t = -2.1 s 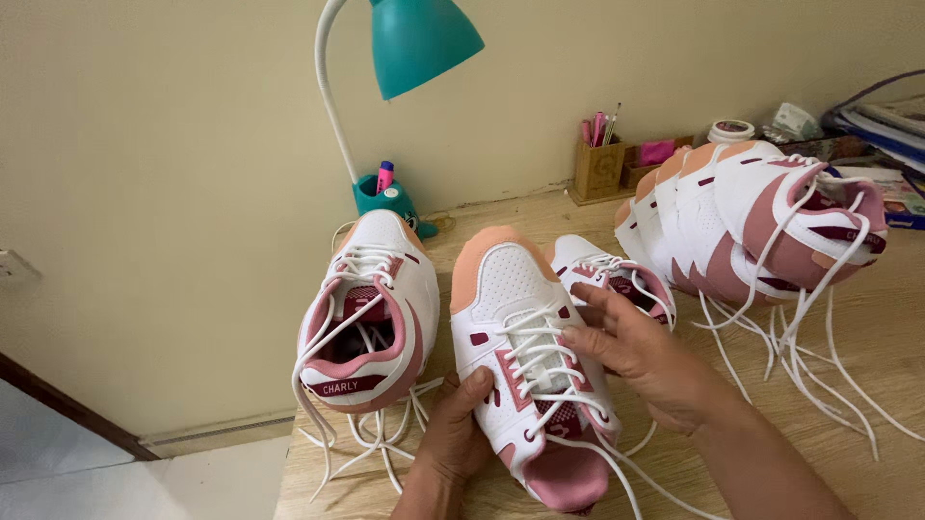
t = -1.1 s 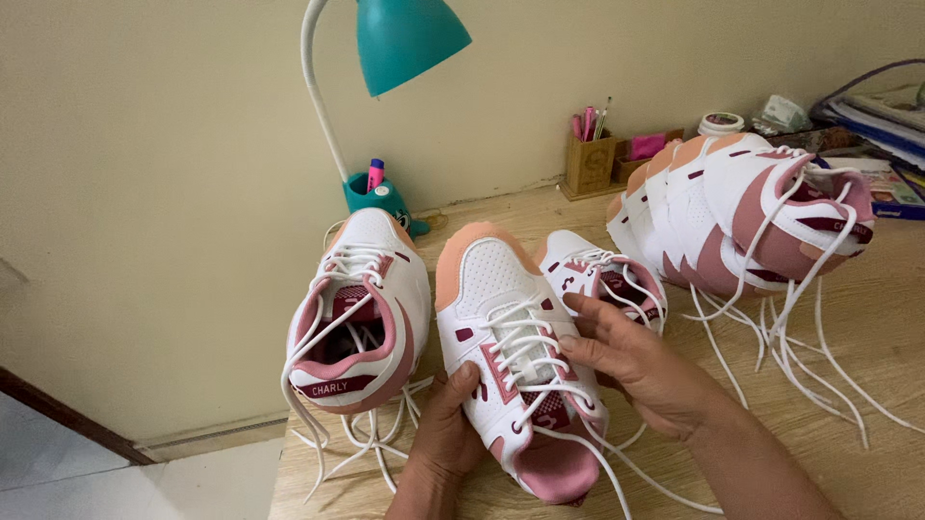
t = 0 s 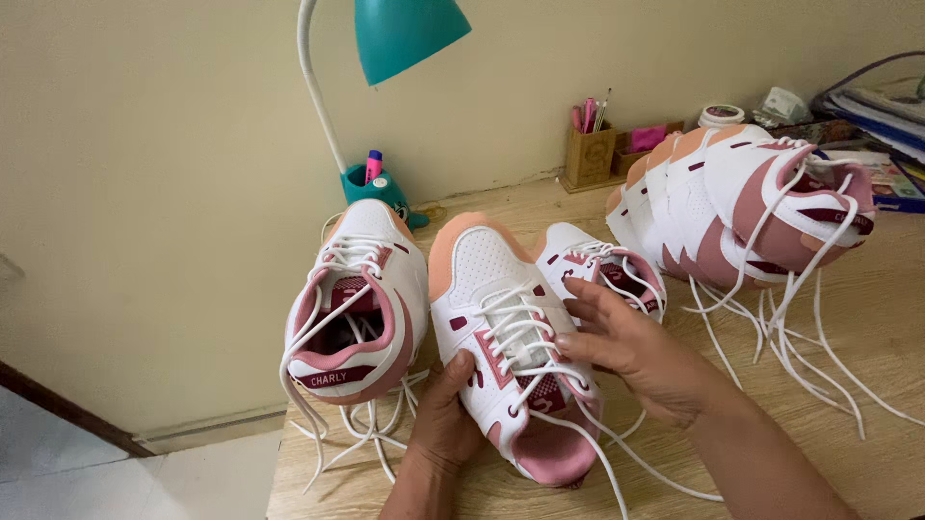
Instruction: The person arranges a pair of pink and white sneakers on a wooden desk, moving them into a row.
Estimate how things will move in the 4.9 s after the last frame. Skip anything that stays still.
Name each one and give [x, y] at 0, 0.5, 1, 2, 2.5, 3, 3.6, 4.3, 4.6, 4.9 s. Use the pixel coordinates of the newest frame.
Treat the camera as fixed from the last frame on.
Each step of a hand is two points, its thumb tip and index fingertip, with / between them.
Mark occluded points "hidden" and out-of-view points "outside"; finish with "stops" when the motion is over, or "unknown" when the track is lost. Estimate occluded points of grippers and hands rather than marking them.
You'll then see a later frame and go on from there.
pink and white sneaker: [509, 344] [509, 344] [518, 346] [454, 335] stops
pink and white sneaker: [601, 270] [601, 270] [601, 270] [611, 267] [585, 340] [549, 359] stops
left hand: [470, 356]/[506, 319] [470, 355]/[498, 321] [459, 329]/[468, 315] [567, 375]/[528, 317] [528, 339]/[532, 315] [507, 365]/[511, 327] stops
right hand: [561, 340]/[557, 287] [580, 354]/[569, 302] [565, 331]/[571, 305] [667, 266]/[652, 285] [650, 412]/[651, 360] [569, 318]/[573, 261] [530, 330]/[566, 248] [574, 328]/[571, 269] [576, 333]/[568, 283] [576, 333]/[567, 285]

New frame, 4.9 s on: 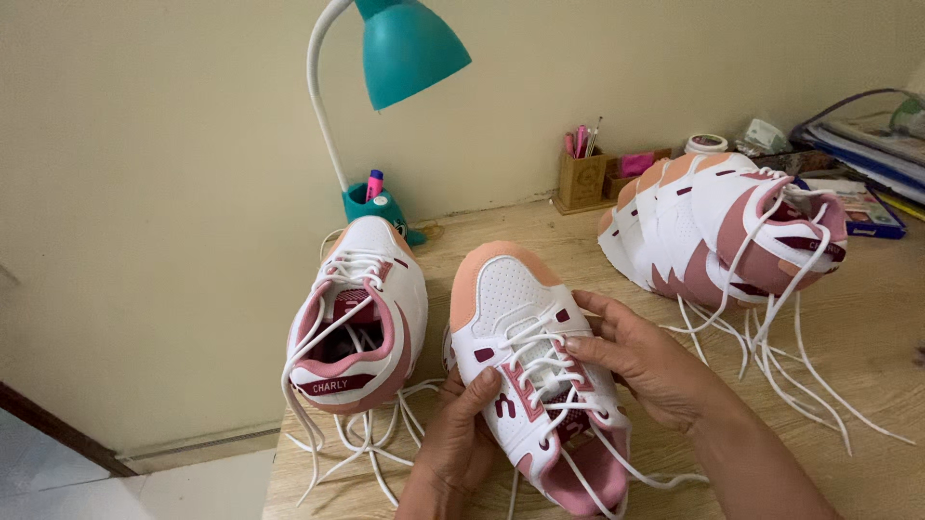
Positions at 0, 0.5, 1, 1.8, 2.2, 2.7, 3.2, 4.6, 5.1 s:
pink and white sneaker: [448, 350] [448, 350] [448, 350] [448, 350] [448, 350] [448, 350] [448, 350] [448, 350] [478, 358]
pink and white sneaker: [536, 371] [537, 371] [535, 366] [530, 368] [529, 364] [528, 364] [530, 365] [574, 254] [514, 291]
left hand: [498, 375]/[500, 345] [497, 375]/[499, 346] [506, 381]/[510, 351] [494, 375]/[496, 340] [494, 375]/[493, 336] [494, 377]/[498, 341] [495, 376]/[497, 344] [476, 378]/[468, 350] [480, 384]/[444, 336]
right hand: [568, 345]/[559, 300] [568, 345]/[560, 298] [552, 360]/[568, 283] [569, 358]/[562, 294] [568, 359]/[569, 292] [565, 368]/[571, 293] [576, 368]/[569, 310] [640, 256]/[588, 244] [557, 289]/[550, 274]

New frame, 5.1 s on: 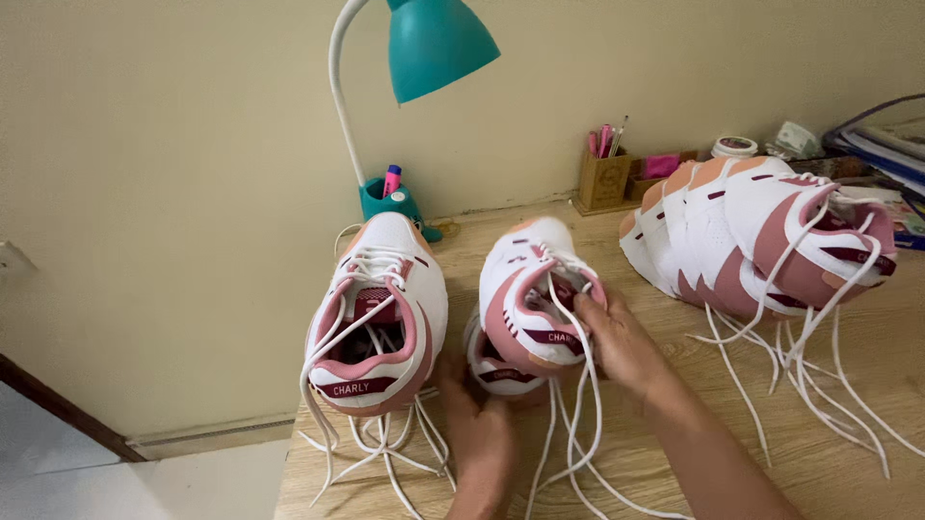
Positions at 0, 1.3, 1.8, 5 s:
pink and white sneaker: [539, 293] [561, 330] [503, 323] [480, 289]
pink and white sneaker: [809, 227] [809, 227] [809, 227] [891, 245]
left hand: [500, 389]/[463, 337] [506, 370]/[497, 340] [465, 370]/[444, 359] [775, 354]/[703, 275]
right hand: [584, 293]/[575, 277] [605, 348]/[588, 321] [544, 307]/[545, 295] [921, 287]/outside

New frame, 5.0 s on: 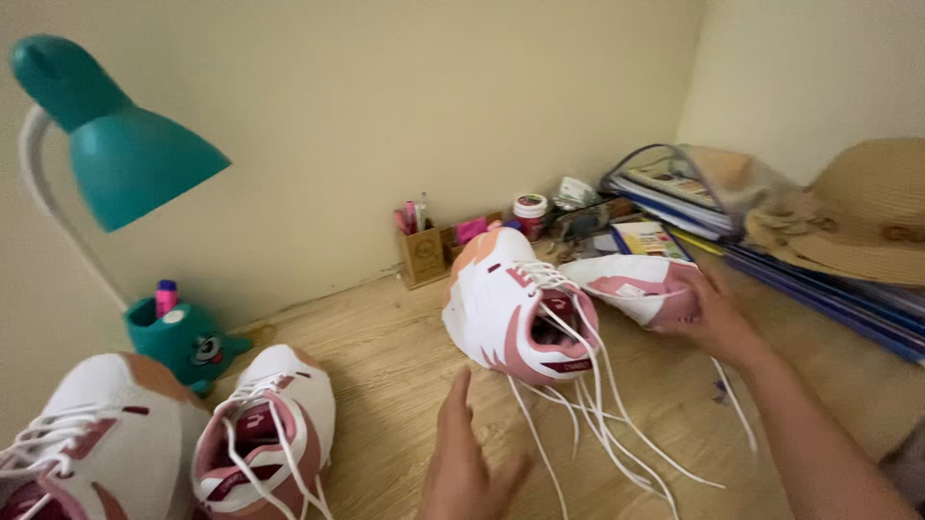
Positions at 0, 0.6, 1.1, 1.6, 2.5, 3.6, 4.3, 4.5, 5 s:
pink and white sneaker: [639, 289] [573, 348] outside outside outside outside outside outside outside
left hand: [528, 453]/[465, 374] [449, 460]/[446, 411] outside outside outside outside outside outside outside
right hand: [660, 327]/[675, 274] [708, 457]/[644, 389] outside outside/[394, 490] outside/[379, 462] outside/[374, 468] outside/[361, 481] outside/[363, 479] outside/[368, 475]

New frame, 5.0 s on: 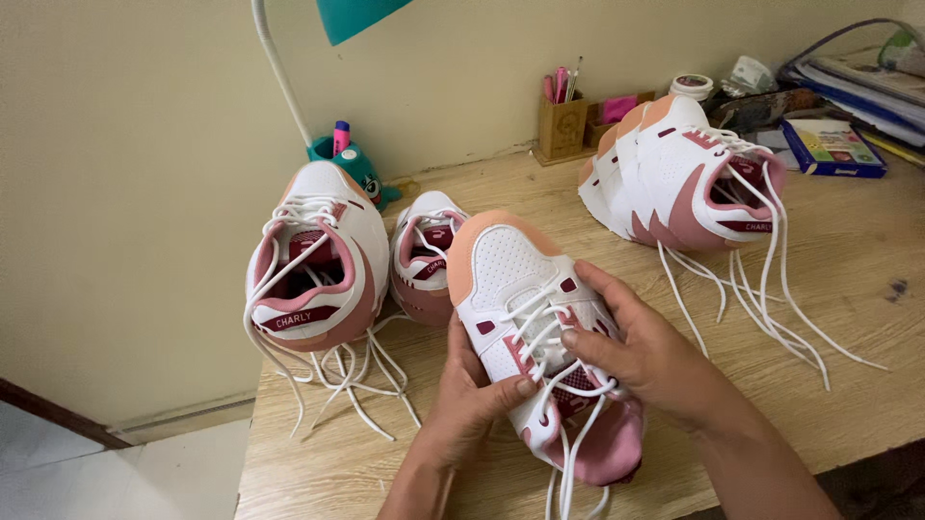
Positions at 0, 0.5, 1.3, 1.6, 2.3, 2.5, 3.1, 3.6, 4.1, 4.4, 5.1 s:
pink and white sneaker: [541, 338] [548, 335] [596, 267] [554, 236] stops
pink and white sneaker: [705, 172] [705, 172] [705, 172] [705, 172] [705, 172] [709, 169] [759, 115] [540, 332] [516, 362] stops
left hand: [531, 383]/[488, 294] [536, 396]/[484, 290] [541, 378]/[503, 305] [530, 373]/[506, 315] [532, 381]/[509, 324] [554, 370]/[521, 310] [608, 334]/[552, 272] [458, 313]/[484, 290] [440, 337]/[463, 316] [439, 339]/[461, 314] [471, 366]/[464, 318]
right hand: [568, 335]/[571, 265] [576, 337]/[592, 260] [633, 277]/[628, 242] [578, 230]/[572, 216] [782, 133]/[784, 96] [767, 178]/[766, 130] [843, 125]/[847, 96] [627, 422]/[625, 382] [555, 327]/[551, 279] [542, 309]/[537, 271] [536, 312]/[533, 272]

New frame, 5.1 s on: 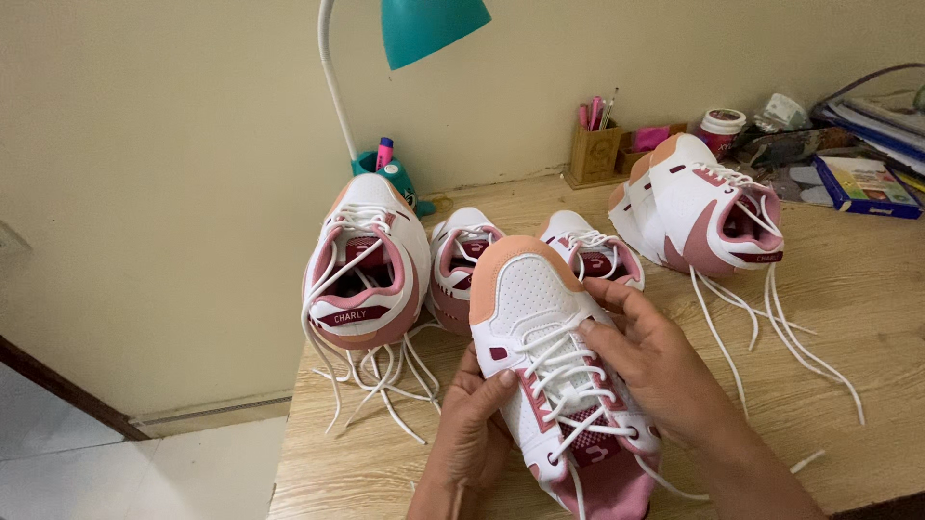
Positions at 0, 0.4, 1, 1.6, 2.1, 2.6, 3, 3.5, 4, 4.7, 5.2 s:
left hand: [516, 375]/[506, 330] [518, 375]/[507, 329] [524, 380]/[510, 330] [528, 378]/[506, 327] [546, 405]/[510, 320] [549, 405]/[508, 319] [549, 410]/[488, 305] [550, 407]/[483, 308] [545, 401]/[478, 310] stops
right hand: [582, 327]/[577, 289] [572, 335]/[573, 285] [541, 375]/[583, 280] [609, 349]/[606, 284] [601, 362]/[595, 290] [566, 388]/[587, 292] [564, 379]/[593, 288] [615, 365]/[617, 287] [629, 352]/[620, 294] [588, 361]/[600, 293] [561, 394]/[595, 297]

